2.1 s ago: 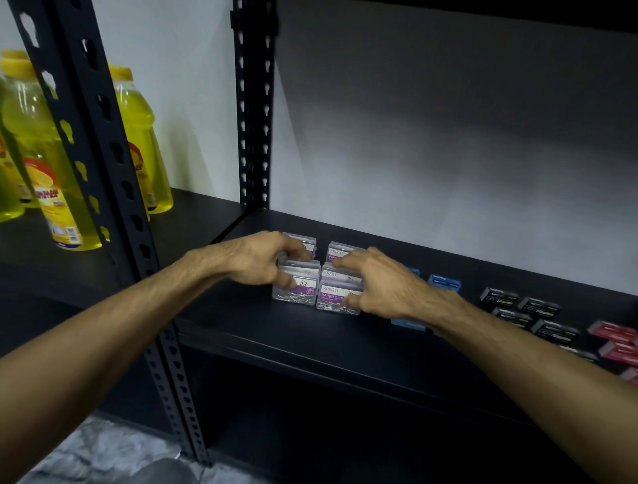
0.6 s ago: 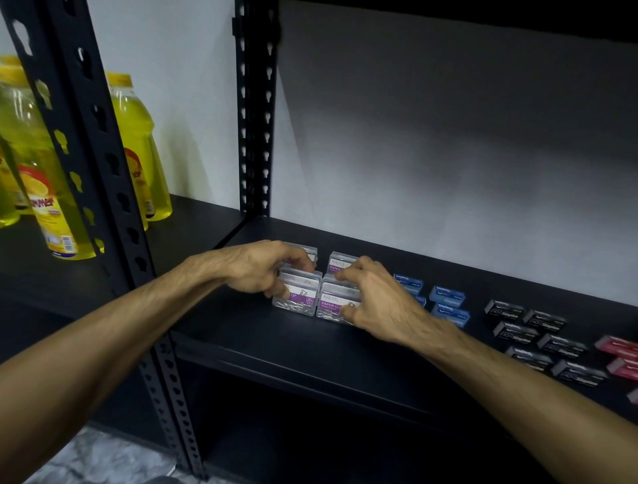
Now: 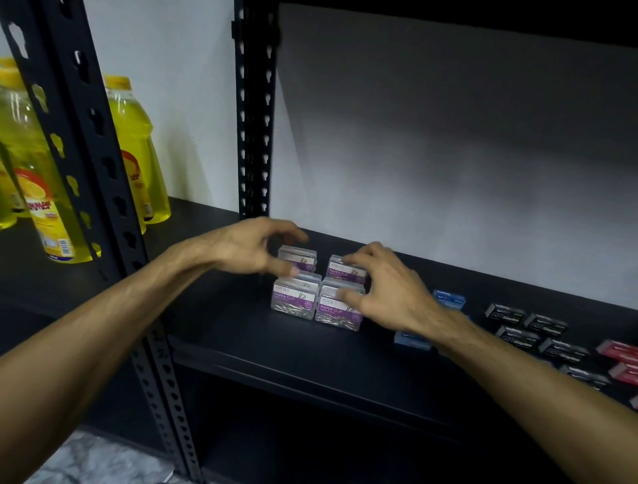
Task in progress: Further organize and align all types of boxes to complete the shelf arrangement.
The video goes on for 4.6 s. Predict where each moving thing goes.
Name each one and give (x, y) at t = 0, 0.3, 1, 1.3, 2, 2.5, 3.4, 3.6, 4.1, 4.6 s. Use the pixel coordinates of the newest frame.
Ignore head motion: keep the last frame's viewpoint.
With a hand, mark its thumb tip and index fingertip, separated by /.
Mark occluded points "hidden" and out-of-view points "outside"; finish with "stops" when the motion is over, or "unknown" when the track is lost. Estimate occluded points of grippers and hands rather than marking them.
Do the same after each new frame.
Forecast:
clear paper clip box with purple label: (339, 310) (339, 310) (339, 310) (339, 310) (337, 308) (352, 314) stops
clear paper clip box with purple label: (298, 258) (298, 260) (306, 270) (307, 269) stops
blue staple box: hidden (458, 351) (458, 351) (458, 351) (458, 351) (458, 351) (461, 351) (457, 351) (447, 348) (445, 347)
left hand: (298, 270)/(308, 238) (300, 243)/(301, 235) (305, 262)/(314, 264) (304, 263)/(313, 265) (292, 306)/(311, 258) (313, 293)/(314, 235) (429, 337)/(427, 324) stops
right hand: (338, 288)/(342, 252) (350, 253)/(344, 243) (351, 270)/(334, 265) (350, 272)/(333, 267) (335, 318)/(328, 264) (336, 307)/(337, 249) (469, 355)/(459, 340) (468, 351)/(457, 340) (460, 345)/(450, 340) (459, 345)/(448, 335)

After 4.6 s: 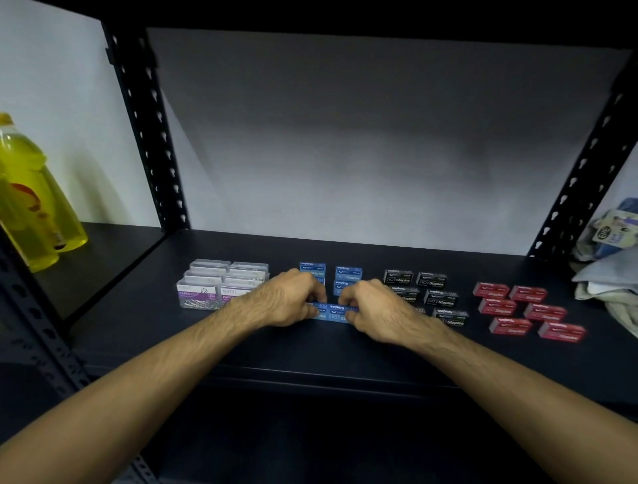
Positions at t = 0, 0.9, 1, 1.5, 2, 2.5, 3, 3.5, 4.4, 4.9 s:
blue staple box: hidden (312, 286) (313, 289) (316, 299) (314, 302) (319, 301) (318, 300) (317, 299) (311, 300) (311, 300)
blue staple box: (341, 287) (343, 289) (343, 291) (342, 301) stops
left hand: (319, 308)/(325, 298) (315, 280)/(315, 281) (316, 282)/(318, 282) (319, 293)/(321, 292) (325, 289)/(322, 294) (319, 313)/(324, 301) (317, 308)/(322, 299) (317, 309)/(321, 300) (313, 257)/(314, 254) (319, 266)/(323, 265)
right hand: (347, 309)/(340, 303) (349, 282)/(340, 280) (350, 283)/(340, 283) (346, 295)/(338, 291) (333, 300)/(336, 297) (343, 317)/(336, 297) (340, 313)/(334, 298) (339, 312)/(333, 296) (347, 263)/(349, 248) (349, 269)/(340, 264)

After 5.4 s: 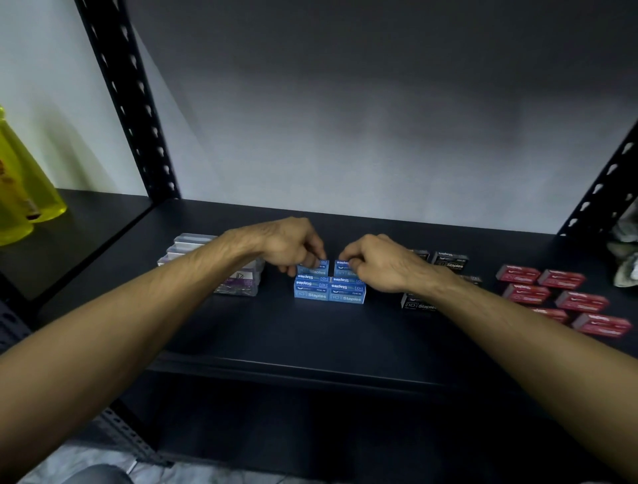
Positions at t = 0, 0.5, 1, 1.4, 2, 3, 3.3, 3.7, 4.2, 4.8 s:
black staple box: hidden hidden hidden hidden hidden (464, 305) (457, 305) stops
left hand: (317, 261)/(324, 260) (325, 261)/(326, 269) (312, 305)/(327, 274) (315, 299)/(327, 276) (312, 298)/(325, 276) (436, 300)/(435, 289) (433, 299)/(434, 292) (433, 299)/(433, 293) (438, 268)/(430, 266) (428, 272)/(428, 272)
right hand: (356, 259)/(337, 260) (347, 264)/(332, 266) (341, 308)/(339, 280) (341, 302)/(337, 281) (339, 303)/(335, 281) (474, 310)/(460, 297) (464, 305)/(453, 302) (456, 304)/(444, 297) (467, 285)/(462, 270) (463, 273)/(448, 266)

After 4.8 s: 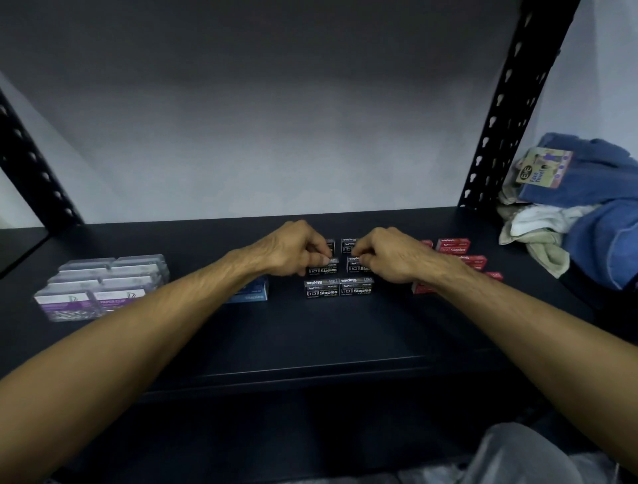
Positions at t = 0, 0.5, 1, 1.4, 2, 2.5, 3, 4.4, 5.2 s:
black staple box: (357, 264) (350, 273) stops
black staple box: (330, 245) (330, 245) (330, 245) (330, 245) (330, 245) (330, 245) (322, 247) (322, 270) (322, 270)
black staple box: (349, 245) (349, 245) (349, 245) (349, 245) (349, 245) (349, 245) (350, 246) (349, 269) (351, 270)
left hand: (329, 259)/(331, 259) (323, 269)/(326, 267) (333, 265)/(330, 270) (330, 298)/(332, 279) (330, 292)/(331, 279) (322, 235)/(318, 234) (320, 242)/(322, 242) (313, 263)/(320, 268) (327, 290)/(329, 272)
right hand: (361, 255)/(350, 251) (352, 260)/(338, 260) (347, 266)/(336, 265) (352, 295)/(338, 274) (352, 293)/(340, 277) (352, 245)/(349, 224) (357, 241)/(346, 232) (361, 256)/(340, 261) (351, 293)/(338, 270)

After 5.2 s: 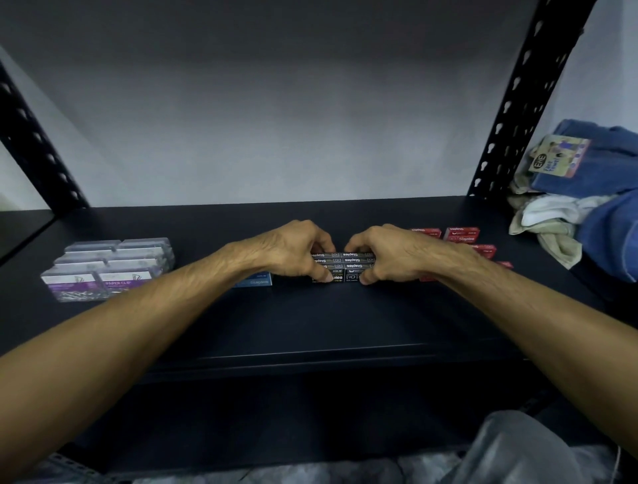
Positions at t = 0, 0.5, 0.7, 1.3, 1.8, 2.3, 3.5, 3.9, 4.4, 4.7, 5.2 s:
red staple box: (499, 268) (499, 268) (499, 268) (499, 268) (501, 272) (484, 270) (473, 270) (473, 270) (473, 270) (473, 270) (464, 271)
red staple box: (483, 250) (483, 250) (483, 250) (483, 250) (483, 250) (483, 250) (479, 252) (473, 255) stops
left hand: (332, 277)/(334, 258) (333, 277)/(334, 259) (332, 277)/(334, 259) (357, 239)/(355, 215) (453, 265)/(447, 253) (445, 269)/(445, 264) (432, 244)/(432, 242) (429, 248)/(431, 247) (433, 252)/(435, 251) (445, 249)/(438, 247) (449, 276)/(447, 257)
right hand: (357, 280)/(344, 256) (356, 278)/(343, 255) (357, 278)/(343, 255) (391, 257)/(379, 217) (500, 267)/(483, 253) (479, 271)/(468, 261) (483, 237)/(469, 236) (473, 244)/(458, 247) (468, 247)/(454, 250) (469, 250)/(453, 241) (467, 276)/(450, 254)

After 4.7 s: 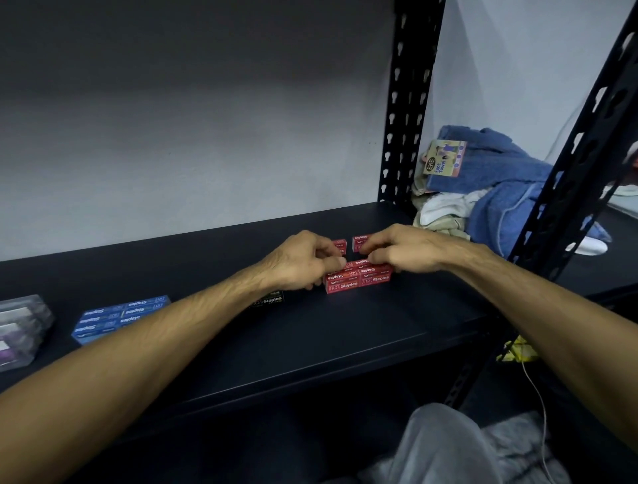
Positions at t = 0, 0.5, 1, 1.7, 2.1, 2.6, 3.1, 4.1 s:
red staple box: (339, 245) (339, 245) (339, 245) (339, 245) (332, 251) (330, 262) (339, 262) (339, 262)
red staple box: (361, 242) (361, 242) (361, 242) (361, 242) (364, 243) (364, 256) stops
left hand: (345, 260)/(341, 258) (352, 286)/(352, 267) (349, 286)/(350, 267) (330, 231)/(327, 227) (331, 246)/(332, 246) (325, 260)/(329, 261) (331, 259)/(338, 263) (350, 286)/(348, 265)
right hand: (367, 257)/(355, 250) (370, 283)/(354, 263) (368, 281)/(353, 265) (370, 227)/(361, 212) (366, 239)/(355, 236) (368, 250)/(355, 253) (363, 251)/(350, 257) (368, 281)/(349, 261)

